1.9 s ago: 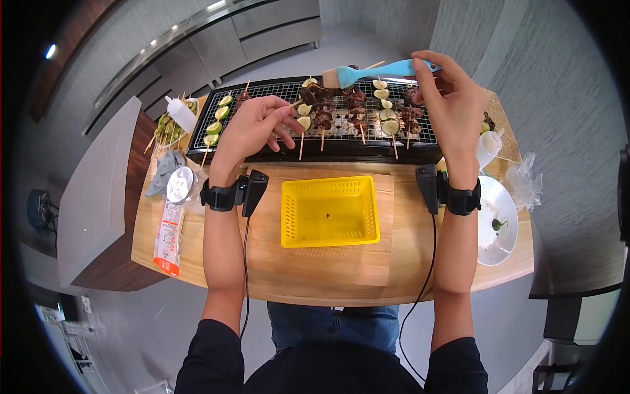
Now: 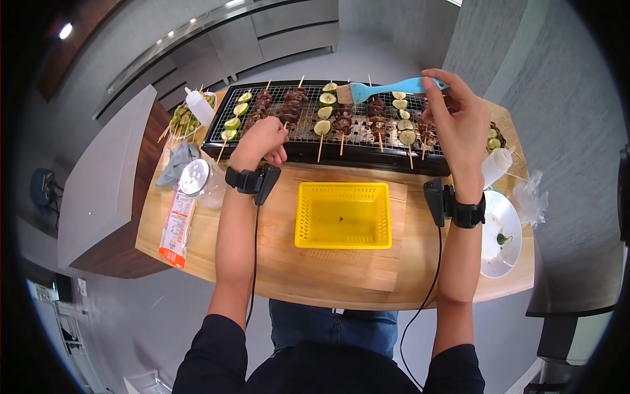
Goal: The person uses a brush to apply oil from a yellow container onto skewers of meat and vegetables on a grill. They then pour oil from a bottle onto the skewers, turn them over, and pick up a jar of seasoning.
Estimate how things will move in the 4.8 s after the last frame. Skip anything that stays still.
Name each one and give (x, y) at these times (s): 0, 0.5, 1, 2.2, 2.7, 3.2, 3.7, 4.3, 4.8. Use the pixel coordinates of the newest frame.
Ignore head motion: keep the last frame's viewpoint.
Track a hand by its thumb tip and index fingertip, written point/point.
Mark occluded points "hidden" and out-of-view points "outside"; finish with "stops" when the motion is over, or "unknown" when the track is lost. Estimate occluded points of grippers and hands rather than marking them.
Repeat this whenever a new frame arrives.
blue basting brush: (390, 88) (390, 88) (389, 89) (423, 78) (414, 75) (410, 81) (404, 84) (395, 85) (384, 83)
meat skewer: (260, 106) (260, 106) (256, 114) (347, 100) (342, 102) (337, 97) (338, 100) (335, 94) (338, 103)
left hand: (283, 134)/(282, 143) (268, 129)/(257, 144) (253, 146)/(245, 152) (282, 126)/(283, 137) (284, 125)/(285, 136) (281, 123)/(282, 134) (285, 124)/(286, 135) (285, 121)/(285, 134) (293, 123)/(294, 135)
right hand: (426, 83)/(425, 76) (428, 83)/(426, 76) (426, 84)/(424, 77) (461, 79)/(458, 72) (455, 78)/(453, 69) (449, 80)/(448, 72) (443, 81)/(442, 74) (436, 82)/(434, 76) (427, 81)/(425, 74)

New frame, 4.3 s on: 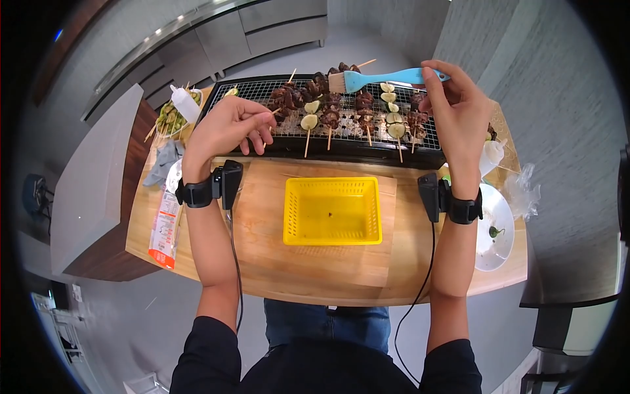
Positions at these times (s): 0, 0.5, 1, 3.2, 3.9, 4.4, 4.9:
blue basting brush: (384, 77) (373, 74) (374, 79) (360, 89) (354, 89) (357, 94) (376, 85)
meat skewer: (320, 86) (325, 95) (328, 91) (336, 86) (336, 85) (338, 85) (341, 98)
left hand: (270, 116)/(271, 129) (278, 118)/(279, 130) (276, 116)/(279, 127) (291, 116)/(292, 125) (293, 114)/(296, 123) (294, 113)/(295, 123) (298, 118)/(298, 121)
right hand: (426, 73)/(424, 67) (417, 72)/(415, 65) (417, 75)/(414, 69) (402, 80)/(401, 72) (394, 82)/(393, 74) (395, 85)/(396, 76) (418, 75)/(418, 70)

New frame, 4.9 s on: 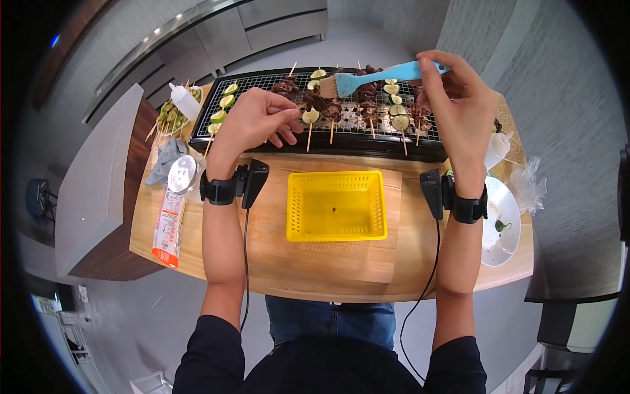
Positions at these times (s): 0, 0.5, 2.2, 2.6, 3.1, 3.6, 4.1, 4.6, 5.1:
blue basting brush: (378, 76) (375, 77) (437, 64) (420, 64) (430, 57) (410, 60) (416, 57) (385, 75) (397, 77)
meat skewer: (343, 91) (349, 95) (339, 82) (336, 84) (334, 82) (325, 72) (326, 75) (338, 85) (333, 82)
left hand: (298, 111)/(299, 115) (298, 110)/(300, 115) (286, 106)/(290, 111) (286, 107)/(290, 111) (285, 105)/(289, 110) (283, 95)/(285, 104) (280, 97)/(284, 103) (287, 104)/(290, 109) (283, 101)/(287, 109)
right hand: (422, 65)/(421, 59) (418, 66)/(416, 60) (474, 60)/(473, 55) (454, 59)/(452, 52) (466, 59)/(464, 50) (447, 71)/(443, 66) (456, 67)/(448, 62) (434, 69)/(424, 65) (439, 72)/(433, 72)

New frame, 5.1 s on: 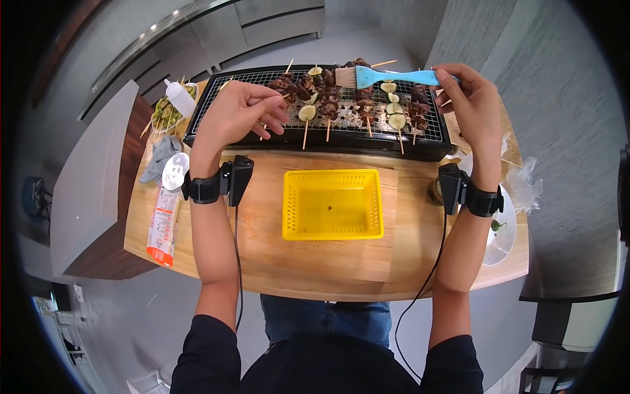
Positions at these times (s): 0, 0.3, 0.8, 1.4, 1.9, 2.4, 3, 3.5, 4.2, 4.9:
blue basting brush: (396, 76) (395, 76) (401, 94) (378, 114) (378, 104) (367, 112) (352, 121) (377, 110) (386, 96) (386, 88)
meat skewer: (331, 80) (331, 78) (296, 68) (267, 68) (221, 60) (193, 81) (193, 87) (248, 74) stops
zucchini slice skewer: (224, 86) (224, 86) (224, 86) (224, 86) (224, 86) (224, 86) (224, 86) (224, 86) (215, 98) (277, 48)
left hand: (280, 98)/(284, 106) (279, 96)/(283, 103) (258, 90)/(264, 98) (248, 84)/(253, 95) (223, 87)/(230, 98) (223, 107)/(229, 121) (229, 122)/(225, 138) (207, 142)/(197, 140) (201, 126)/(202, 135) (244, 97)/(247, 102)
right hand: (438, 72)/(432, 71) (437, 73)/(434, 73) (439, 72)/(436, 75) (401, 90)/(405, 91) (404, 83)/(409, 82) (398, 84)/(402, 87) (381, 94)/(385, 93) (409, 84)/(412, 87) (423, 77)/(421, 75) (427, 71)/(426, 71)

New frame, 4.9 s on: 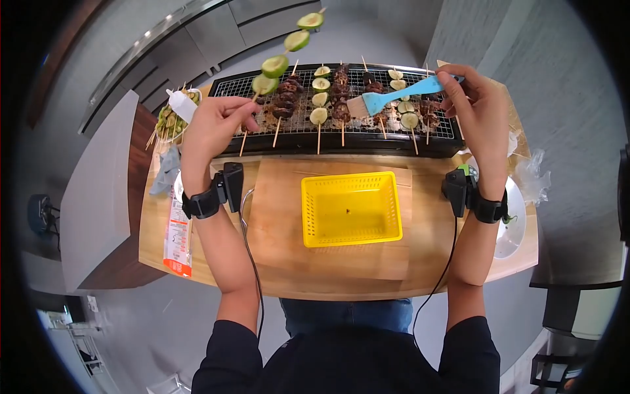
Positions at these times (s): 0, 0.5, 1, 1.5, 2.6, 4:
blue basting brush: (402, 94) (405, 88) (378, 94) (403, 82) (424, 67) (413, 76)
zucchini slice skewer: (285, 54) (346, 83) (357, 86) (352, 85) (352, 93) (353, 93)
left hand: (254, 107)/(257, 111) (294, 118)/(292, 119) (304, 122)/(303, 122) (299, 121)/(299, 122) (293, 109)/(294, 109) (291, 107)/(295, 103)
right hand: (443, 76)/(441, 75) (450, 79)/(447, 70) (424, 81)/(421, 73) (443, 75)/(441, 66) (464, 65)/(466, 57) (449, 75)/(448, 67)

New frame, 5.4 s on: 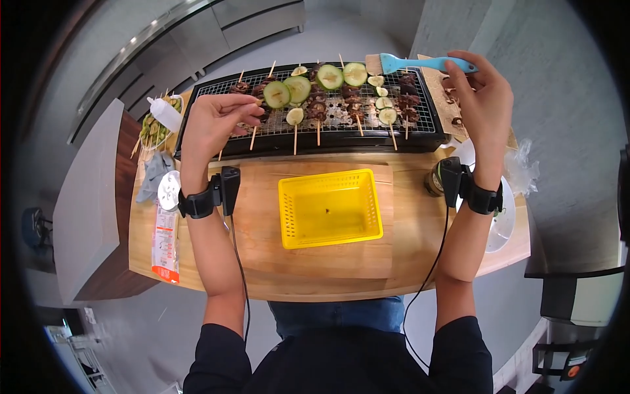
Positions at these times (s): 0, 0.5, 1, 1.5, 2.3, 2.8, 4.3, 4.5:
blue basting brush: (418, 63) (366, 73) (363, 72) (361, 75) (366, 78) stops
zucchini slice skewer: (314, 84) (321, 87) (322, 88) (325, 90) (325, 93) (332, 92) (326, 91) (324, 89)
left hand: (253, 105)/(256, 100) (255, 106)/(263, 102) (257, 107)/(264, 103) (264, 107)/(270, 103) (265, 108)/(271, 102) (268, 108)/(275, 100) (266, 104)/(272, 99) (262, 104)/(269, 98)
right hand: (449, 64)/(450, 56) (404, 68)/(403, 57) (400, 68)/(400, 57) (397, 72)/(394, 62) (397, 70)/(402, 57) (398, 69)/(404, 59) stops

